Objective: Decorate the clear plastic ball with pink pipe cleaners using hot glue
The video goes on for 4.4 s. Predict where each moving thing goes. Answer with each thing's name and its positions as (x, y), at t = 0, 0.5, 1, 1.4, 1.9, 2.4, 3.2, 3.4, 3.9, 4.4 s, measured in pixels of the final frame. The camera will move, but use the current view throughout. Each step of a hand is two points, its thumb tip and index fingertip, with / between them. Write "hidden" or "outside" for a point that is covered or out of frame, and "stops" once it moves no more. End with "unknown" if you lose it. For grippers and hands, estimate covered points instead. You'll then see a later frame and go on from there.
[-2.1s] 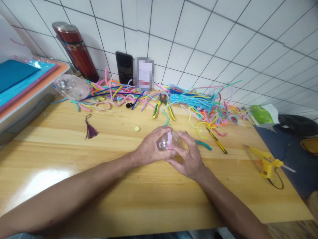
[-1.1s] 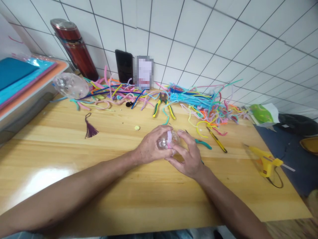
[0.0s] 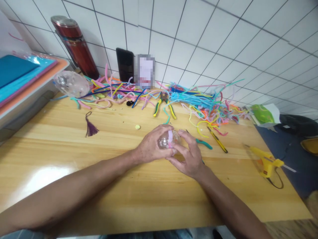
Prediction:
left hand: (173, 151)/(176, 130) (173, 151)/(175, 130) (173, 151)/(176, 130) (175, 146)/(173, 127) (169, 124)/(172, 127) (173, 132)/(170, 127) (175, 138)/(171, 129) (176, 139)/(171, 130) (176, 141)/(172, 130) (178, 141)/(172, 131)
right hand: (168, 154)/(170, 143) (168, 154)/(170, 143) (168, 153)/(170, 143) (167, 159)/(177, 137) (179, 145)/(181, 128) (177, 147)/(178, 132) (175, 150)/(179, 137) stops

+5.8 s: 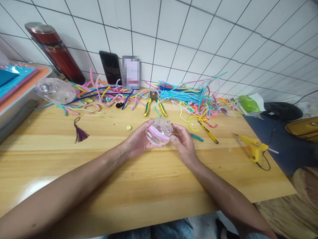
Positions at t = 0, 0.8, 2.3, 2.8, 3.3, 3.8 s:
clear plastic ball with pink trim: (160, 133) (163, 135) (169, 137) stops
left hand: (155, 119)/(163, 123) (169, 148)/(162, 118) (156, 133)/(160, 125) (169, 151)/(167, 124) (170, 153)/(169, 128) (170, 154)/(170, 129)

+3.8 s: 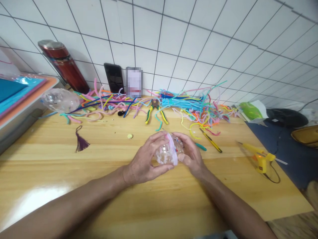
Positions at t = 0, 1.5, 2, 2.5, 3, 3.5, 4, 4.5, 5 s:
clear plastic ball with pink trim: (169, 149) (168, 148) (168, 148) (168, 147) (165, 144) (165, 143) (165, 142) (166, 144) (163, 147)
left hand: (171, 165)/(171, 140) (169, 159)/(168, 136) (169, 160)/(169, 136) (169, 160)/(169, 136) (159, 132)/(166, 134) (151, 127)/(170, 137) (156, 129)/(170, 139) (152, 128)/(168, 141) (165, 159)/(172, 140)
right hand: (177, 155)/(173, 135) (176, 150)/(174, 135) (177, 150)/(174, 135) (179, 147)/(174, 134) (175, 157)/(175, 134) (168, 156)/(175, 131) (164, 156)/(174, 130) (165, 156)/(175, 132) (163, 157)/(168, 134)

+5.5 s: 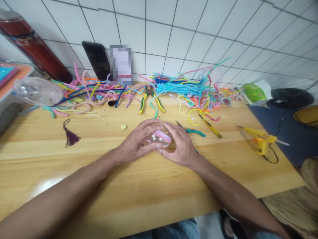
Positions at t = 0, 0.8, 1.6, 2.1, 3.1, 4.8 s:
clear plastic ball with pink trim: (158, 136) (158, 139) (157, 138) (159, 142) (159, 132) (146, 148)
left hand: (160, 146)/(167, 128) (160, 141)/(164, 139) (157, 137)/(159, 136) (164, 151)/(167, 131) (154, 132)/(155, 117) (148, 157)/(139, 134)
right hand: (159, 147)/(162, 122) (157, 150)/(160, 125) (156, 148)/(162, 138) (155, 153)/(161, 127) (181, 134)/(179, 125) (157, 179)/(166, 139)

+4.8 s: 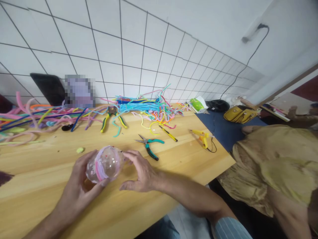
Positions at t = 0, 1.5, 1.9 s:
clear plastic ball with pink trim: (104, 165) (111, 167) (107, 167)
left hand: (106, 173)/(97, 152) (114, 178)/(107, 152) (110, 175)/(104, 151)
right hand: (115, 193)/(123, 151) (123, 191)/(125, 158) (119, 196)/(122, 156)

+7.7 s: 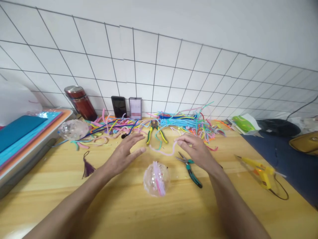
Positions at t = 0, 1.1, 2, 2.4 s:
pale pink pipe cleaner: (165, 153) (159, 138) (161, 140) (165, 140)
left hand: (145, 147)/(146, 138) (155, 137)/(157, 142) (159, 142)/(162, 147) (161, 145)/(166, 146)
right hand: (177, 141)/(174, 144) (164, 136)/(164, 142) (166, 134)/(160, 137) (171, 132)/(165, 137)

